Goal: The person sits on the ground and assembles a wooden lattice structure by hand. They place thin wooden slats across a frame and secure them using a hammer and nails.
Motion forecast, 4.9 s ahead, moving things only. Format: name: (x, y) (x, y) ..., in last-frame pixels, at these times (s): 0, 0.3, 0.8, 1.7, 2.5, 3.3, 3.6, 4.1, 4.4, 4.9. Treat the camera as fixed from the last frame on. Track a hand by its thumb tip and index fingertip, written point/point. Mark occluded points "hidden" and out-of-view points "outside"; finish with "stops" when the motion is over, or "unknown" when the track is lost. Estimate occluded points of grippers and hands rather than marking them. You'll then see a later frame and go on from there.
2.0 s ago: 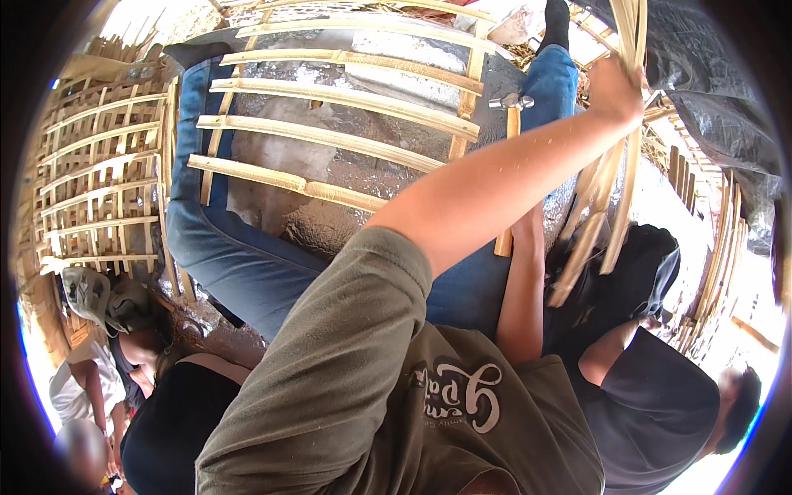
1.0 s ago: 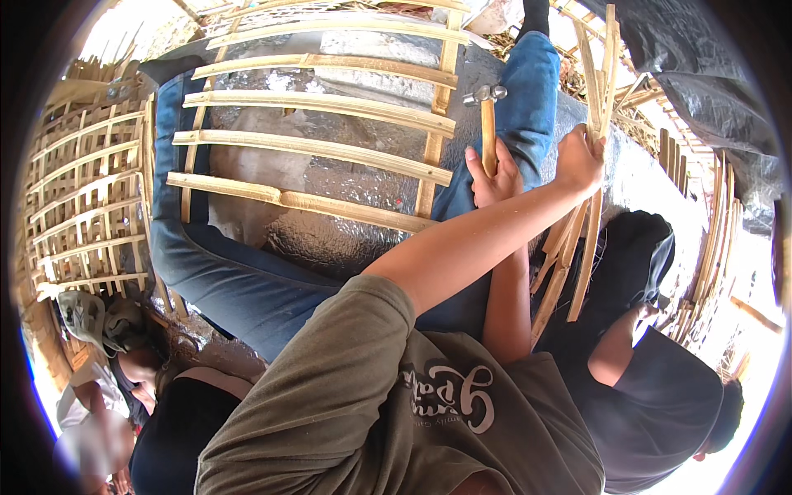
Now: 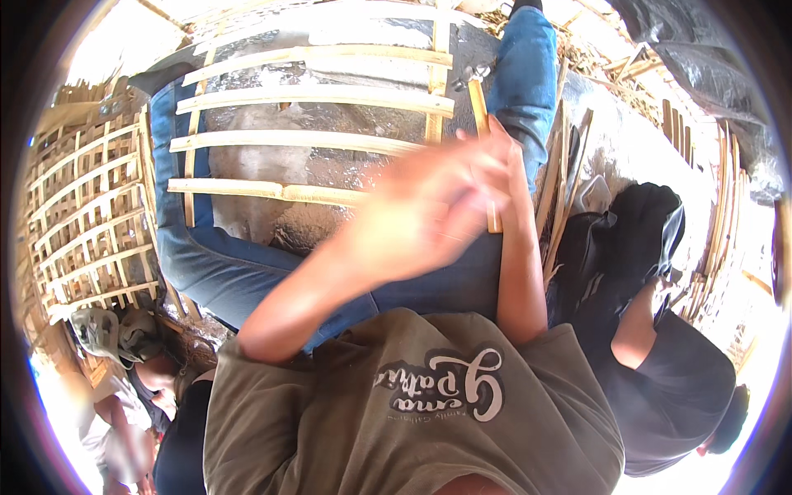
hammer with wooden handle: (483, 136) (492, 144) (501, 135) (500, 135) (498, 137) (495, 141) (502, 141) (502, 139) (504, 137) (508, 137)
left hand: (477, 193)/(489, 161) (121, 222)/(109, 215) (167, 241)/(159, 240) (181, 231)/(175, 229) (167, 244)/(168, 236) (385, 112)/(378, 75) (448, 181)/(448, 156) (402, 125)/(391, 89) (426, 104)/(402, 62) (434, 109)/(410, 67)
right hand: (463, 132)/(484, 126) (468, 129)/(489, 118) (478, 128)/(491, 119) (479, 128)/(496, 118) (474, 129)/(488, 122) (473, 132)/(489, 125) (485, 129)/(492, 122) (484, 127)/(491, 121) (488, 128)/(492, 123) (491, 127)/(495, 120)

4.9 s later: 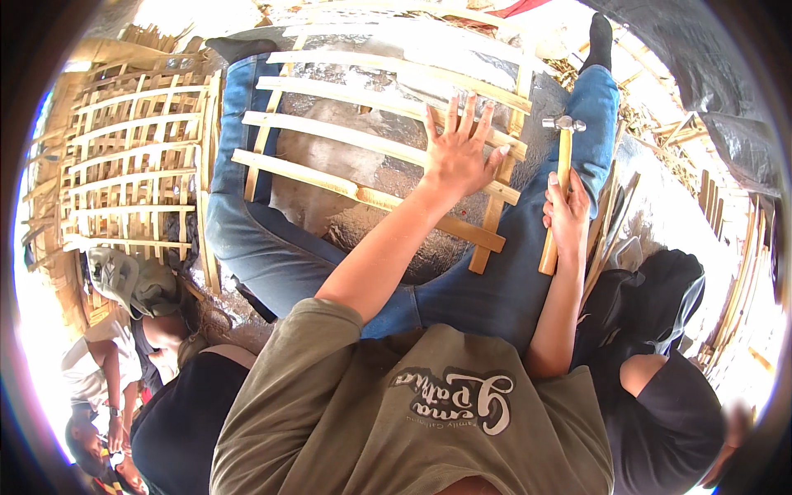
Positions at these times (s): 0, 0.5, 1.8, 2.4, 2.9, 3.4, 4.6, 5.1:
hammer with wooden handle: (563, 186) (562, 185) (566, 136) (582, 163) (581, 156) (580, 154) (548, 163) (550, 162)
left hand: (502, 147)/(487, 103) (504, 117)/(487, 73) (497, 112)/(490, 77) (500, 113)/(491, 76) (505, 112)/(492, 75) (504, 113)/(491, 75) (425, 100)/(405, 112) (425, 98)/(404, 112)
right hand: (551, 173)/(553, 167) (550, 174)/(554, 166) (568, 154)/(575, 127) (594, 158)/(577, 136) (589, 153)/(580, 131) (590, 153)/(580, 130) (556, 149)/(541, 142) (555, 149)/(535, 136)

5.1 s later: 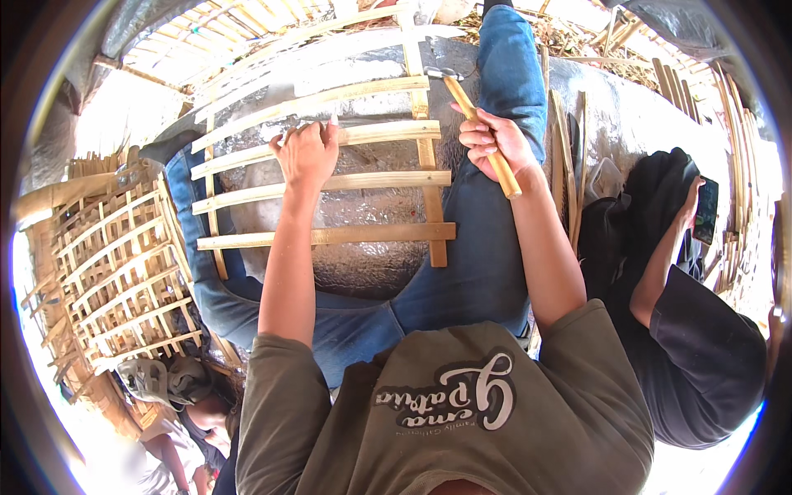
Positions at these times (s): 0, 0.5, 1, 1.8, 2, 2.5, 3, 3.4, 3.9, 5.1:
hammer with wooden handle: (478, 126) (478, 127) (482, 126) (486, 126) (486, 126) (484, 123) (491, 124) (487, 117) stops
ladder-like bamboo slat frame: (309, 137) (311, 138) (310, 136) (312, 144) (311, 144) (305, 128) (291, 99) (262, 158) (284, 180) (272, 167)
left hand: (333, 122)/(323, 143) (334, 122)/(323, 144) (331, 120)/(319, 141) (297, 135)/(291, 141) (300, 137)/(293, 142) (293, 120)/(278, 132) (265, 97)/(248, 111) (246, 149)/(228, 171) (275, 174)/(259, 191) (260, 161)/(245, 181)
right hand: (476, 110)/(453, 107) (476, 108)/(460, 108) (480, 106)/(464, 106) (485, 107)/(464, 106) (486, 107)/(464, 105) (485, 105)/(466, 102) (491, 103)/(470, 98) (491, 100)/(473, 92) stops

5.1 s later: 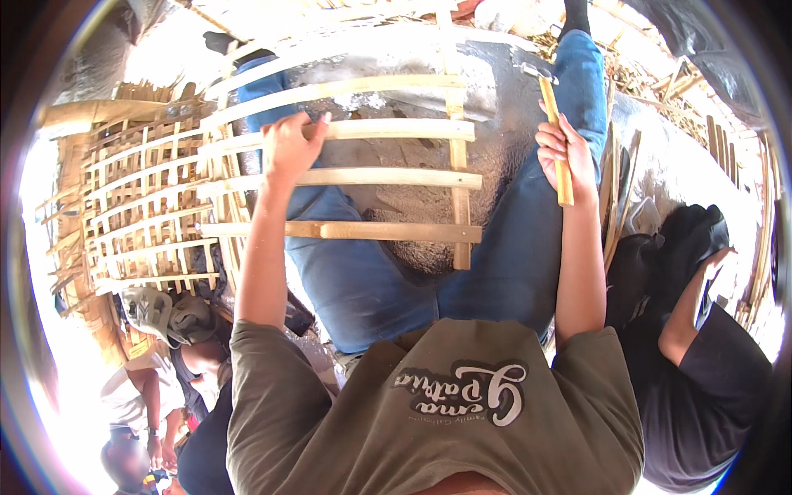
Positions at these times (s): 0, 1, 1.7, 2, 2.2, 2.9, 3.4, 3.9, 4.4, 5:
ladder-like bamboo slat frame: (337, 129) (341, 149) stops
left hand: (328, 119)/(308, 135) (334, 135)/(314, 149) (423, 73)/(407, 42) (425, 74)/(405, 47) (424, 70)/(399, 49) (426, 73)/(398, 54) (427, 71)/(402, 51) (351, 55)/(337, 54) (340, 86)/(319, 112) (347, 88)/(326, 111)

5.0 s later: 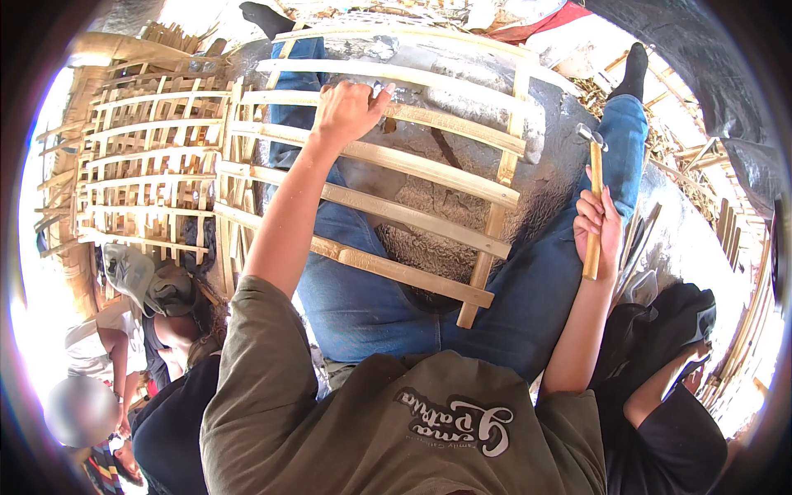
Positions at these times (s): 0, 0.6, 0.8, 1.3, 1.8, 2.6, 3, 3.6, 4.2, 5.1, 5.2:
left hand: (393, 91)/(363, 108) (392, 91)/(360, 108) (389, 90)/(358, 107) (387, 90)/(357, 106) (392, 84)/(370, 88) (493, 110)/(497, 86) (493, 122)/(494, 95) (497, 124)/(497, 87) (493, 121)/(495, 88) stops
right hand: (608, 188)/(590, 169) (607, 187)/(590, 168) (608, 188)/(590, 168) (608, 188)/(589, 168) (606, 187)/(588, 168) (605, 186)/(586, 168) (608, 188)/(590, 169) (607, 186)/(588, 168) (605, 185)/(587, 167) (601, 183)/(584, 170) (592, 184)/(581, 177)

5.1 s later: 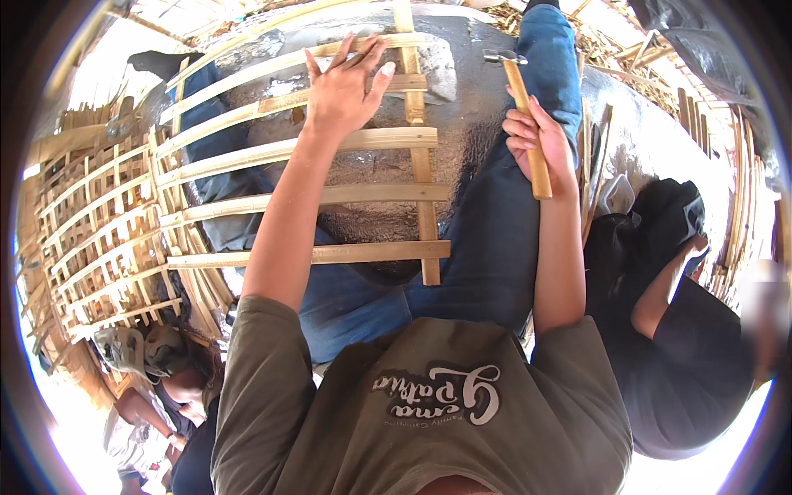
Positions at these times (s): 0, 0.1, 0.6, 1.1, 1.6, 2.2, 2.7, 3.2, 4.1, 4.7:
hammer with wooden handle: (526, 118) (521, 122) (488, 130) (472, 135) (467, 212) stops
right hand: (532, 98)/(511, 90) (524, 101)/(509, 98) (481, 130)/(493, 94) (467, 152)/(473, 108) (478, 213)/(474, 172) (544, 164)/(574, 146) (636, 189)/(639, 185) (620, 201)/(625, 196) (622, 201)/(628, 198) (647, 175)/(644, 174)

